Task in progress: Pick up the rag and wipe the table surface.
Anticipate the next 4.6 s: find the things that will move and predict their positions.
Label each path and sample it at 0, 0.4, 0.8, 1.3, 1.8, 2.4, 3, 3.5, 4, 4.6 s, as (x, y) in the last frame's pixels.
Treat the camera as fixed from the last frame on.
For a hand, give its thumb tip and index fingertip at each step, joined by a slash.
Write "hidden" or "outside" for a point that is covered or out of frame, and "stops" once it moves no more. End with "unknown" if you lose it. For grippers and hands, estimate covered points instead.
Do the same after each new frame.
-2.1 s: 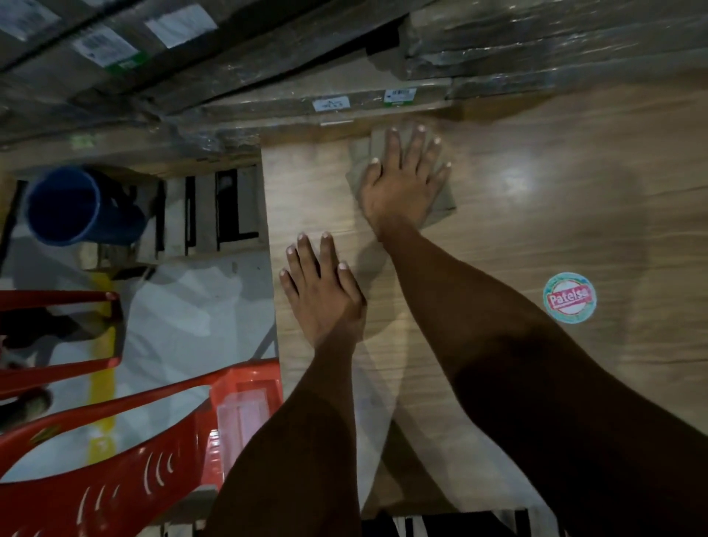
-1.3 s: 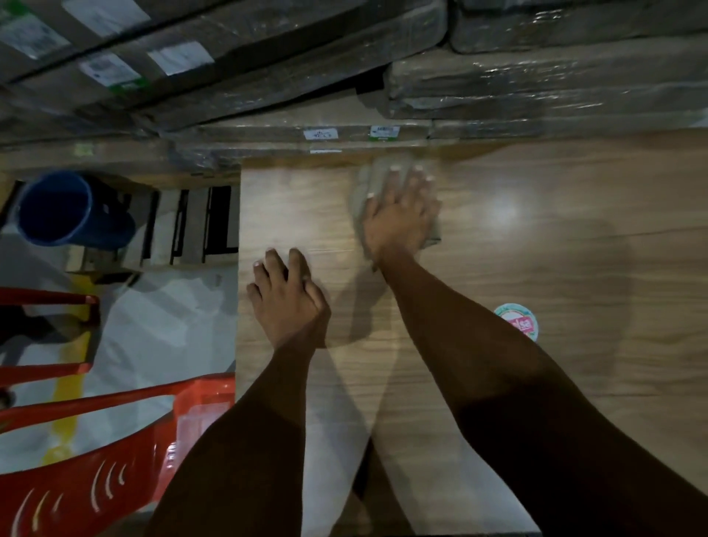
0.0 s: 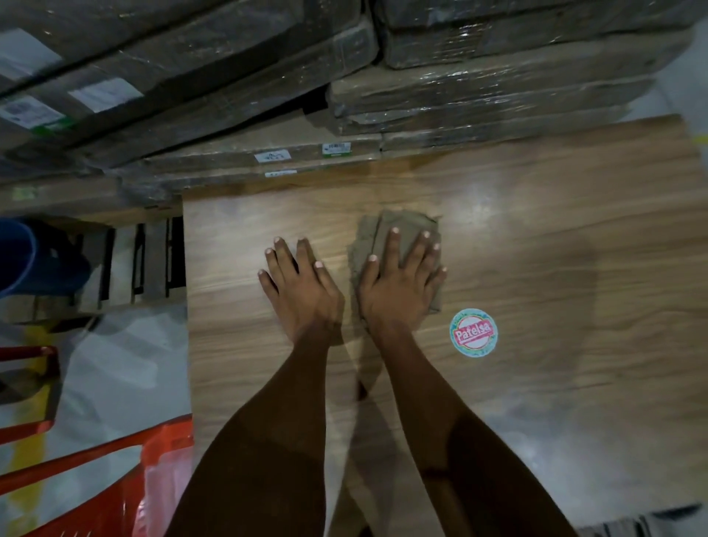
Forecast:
folded grey-brown rag: (396, 261) (384, 292) (407, 319) (410, 360) (440, 397) (442, 464) (550, 469) (535, 447) (522, 383) (533, 356)
left hand: (316, 265)/(300, 241) (323, 272)/(314, 254) (321, 298)/(317, 269) (349, 369)/(335, 337) (349, 371)/(336, 339) (386, 408)/(388, 381) (458, 404)/(442, 364) (456, 403)/(443, 366) (456, 403)/(422, 367) (427, 273)/(408, 250)
right hand: (378, 261)/(401, 233) (362, 299)/(378, 265) (385, 318)/(414, 297) (386, 369)/(405, 332) (419, 401)/(444, 366) (415, 479)/(431, 432) (527, 469)/(560, 438) (505, 462)/(521, 414) (498, 391)/(523, 354) (501, 351)/(534, 324)

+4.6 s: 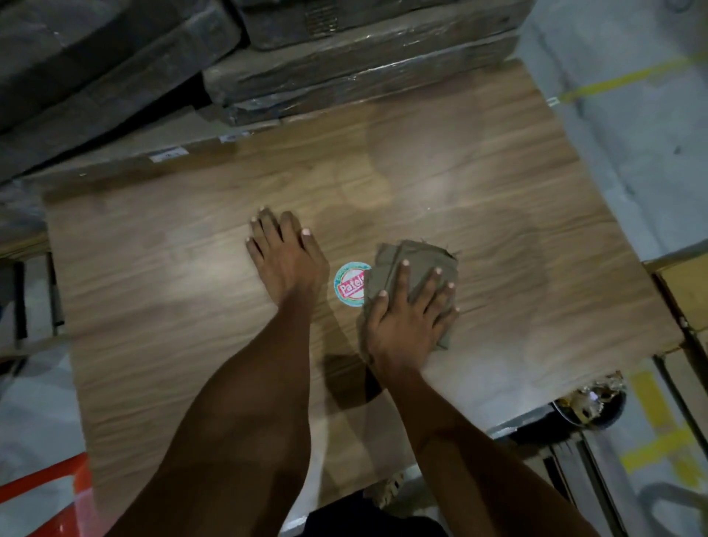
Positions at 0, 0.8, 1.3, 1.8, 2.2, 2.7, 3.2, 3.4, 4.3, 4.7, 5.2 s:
folded grey-brown rag: (412, 296) (358, 217) (361, 180) (319, 154) (361, 154) (371, 170) (378, 163) (373, 159) (372, 141) (376, 161) (419, 210)
left hand: (304, 237)/(284, 218) (302, 234)/(280, 215) (304, 234)/(279, 212) (301, 234)/(276, 213) (303, 235)/(278, 212) (303, 234)/(279, 214) (371, 181)/(349, 163) (403, 149)/(382, 124) (400, 133)/(376, 110) (406, 156)/(382, 133) (446, 206)/(424, 179)
right hand: (383, 296)/(409, 266) (340, 239)/(341, 203) (343, 185)/(354, 157) (302, 169)/(303, 137) (337, 157)/(355, 131) (358, 173)/(367, 143) (461, 184)/(468, 164) (463, 183)/(471, 164) (479, 181)/(483, 164) (496, 203)/(490, 181) (522, 216)/(521, 195)

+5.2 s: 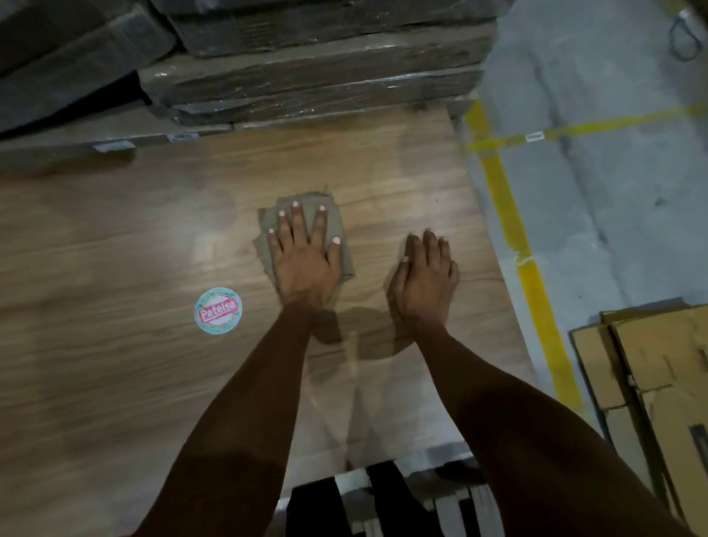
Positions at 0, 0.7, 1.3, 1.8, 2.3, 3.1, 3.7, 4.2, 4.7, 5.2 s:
folded grey-brown rag: (304, 242) (303, 339) (361, 423) (427, 394) (433, 341) (387, 236) (378, 179) (360, 162) (371, 156) (416, 142)
left hand: (332, 242)/(316, 211) (331, 336)/(313, 303) (389, 419)/(376, 381) (320, 361)/(315, 327) (324, 313)/(315, 297) (319, 222)/(310, 218) (324, 223)/(307, 197) (325, 217)/(310, 189) (343, 189)/(311, 191) (348, 178)/(324, 169)
right hand: (406, 263)/(414, 240) (412, 273)/(414, 249) (419, 369)/(418, 347) (422, 400)/(434, 360) (409, 345)/(440, 313) (361, 237)/(392, 211) (355, 180)/(383, 155) (342, 169)/(358, 135) (356, 168)/(365, 132) (394, 143)/(418, 117)

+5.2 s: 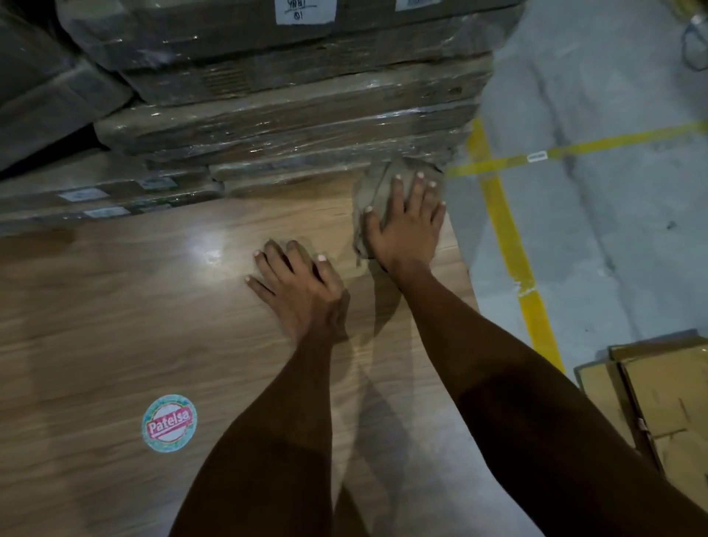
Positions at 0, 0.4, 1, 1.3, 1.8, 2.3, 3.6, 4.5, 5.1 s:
folded grey-brown rag: (398, 210) (401, 241) (435, 322) (456, 373) (455, 446) (484, 528) outside outside outside
left hand: (318, 261)/(292, 248) (325, 265)/(310, 252) (339, 275)/(333, 269) (348, 287)/(336, 265) (370, 326)/(349, 293) (342, 447)/(347, 418) outside outside/(269, 525) outside
right hand: (373, 213)/(400, 181) (379, 246)/(404, 210) (409, 326)/(440, 290) (431, 373)/(465, 340) (428, 444)/(465, 406) (456, 519)/(503, 487) outside (322, 534)/(327, 512) outside

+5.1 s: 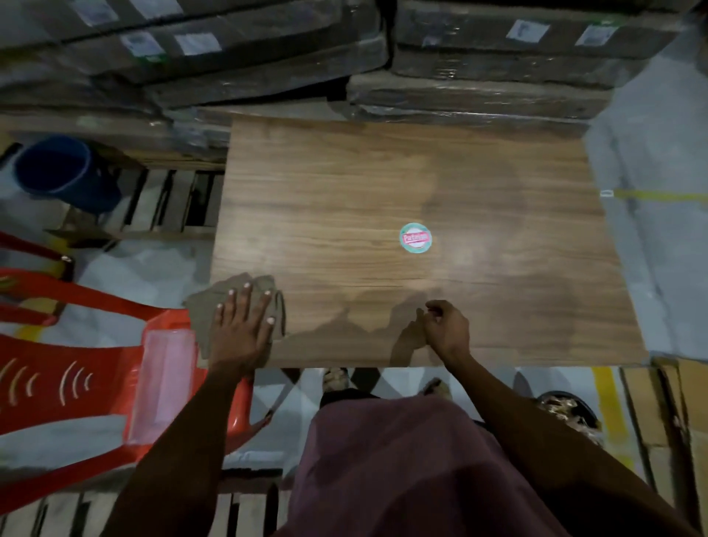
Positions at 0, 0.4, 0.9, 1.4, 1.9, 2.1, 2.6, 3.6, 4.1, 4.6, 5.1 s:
folded grey-brown rag: (233, 318) (247, 303) (403, 305) (570, 306) (577, 274) (564, 265) (414, 257) (252, 218) (370, 205) (512, 215) (574, 209)
left hand: (267, 322)/(263, 296) (281, 308)/(276, 282) (435, 320)/(433, 295) (601, 321)/(601, 298) (542, 295)/(533, 277) (472, 309)/(464, 292) (363, 305)/(330, 292) (293, 283)/(277, 273) (356, 265)/(343, 254) (494, 266)/(484, 258) (554, 232)/(542, 218)
right hand: (426, 313)/(428, 306) (442, 323)/(439, 313) (528, 336)/(529, 324) (644, 331)/(630, 320) (572, 280)/(590, 263) (554, 272)/(572, 253) (404, 268)/(420, 243) (248, 231)/(251, 203) (367, 215)/(375, 192) (510, 223)/(523, 204) (570, 213)/(585, 200)

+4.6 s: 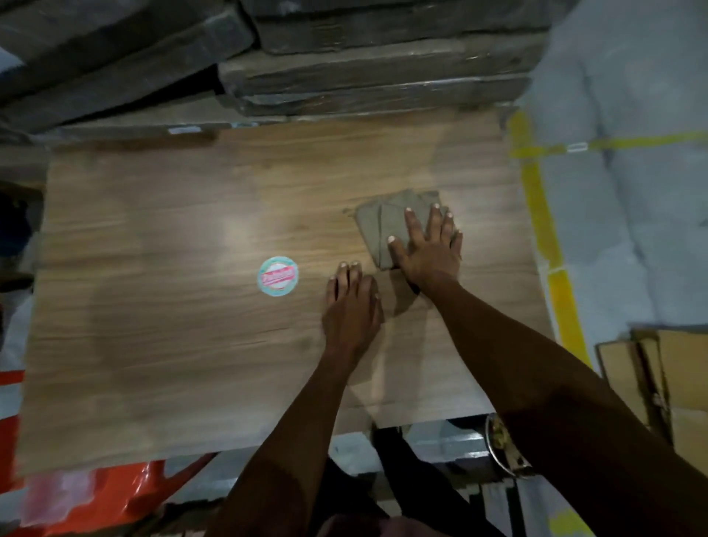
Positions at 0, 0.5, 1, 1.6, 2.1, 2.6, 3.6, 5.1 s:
folded grey-brown rag: (399, 228) (480, 208) (452, 173) (253, 188) (92, 207) (105, 173) (410, 133) (252, 336)
left hand: (372, 300)/(368, 286) (447, 245)/(438, 226) (392, 238)/(385, 221) (201, 280)/(195, 262) (124, 273)/(125, 261) (151, 254)/(150, 241) (359, 219)/(347, 195) (220, 332)/(220, 314)
right hand: (395, 239)/(413, 210) (473, 214)/(495, 193) (435, 179)/(465, 161) (235, 200)/(263, 171) (76, 220)/(98, 185) (91, 179)/(110, 150) (399, 136)/(426, 114) (276, 336)/(263, 322)

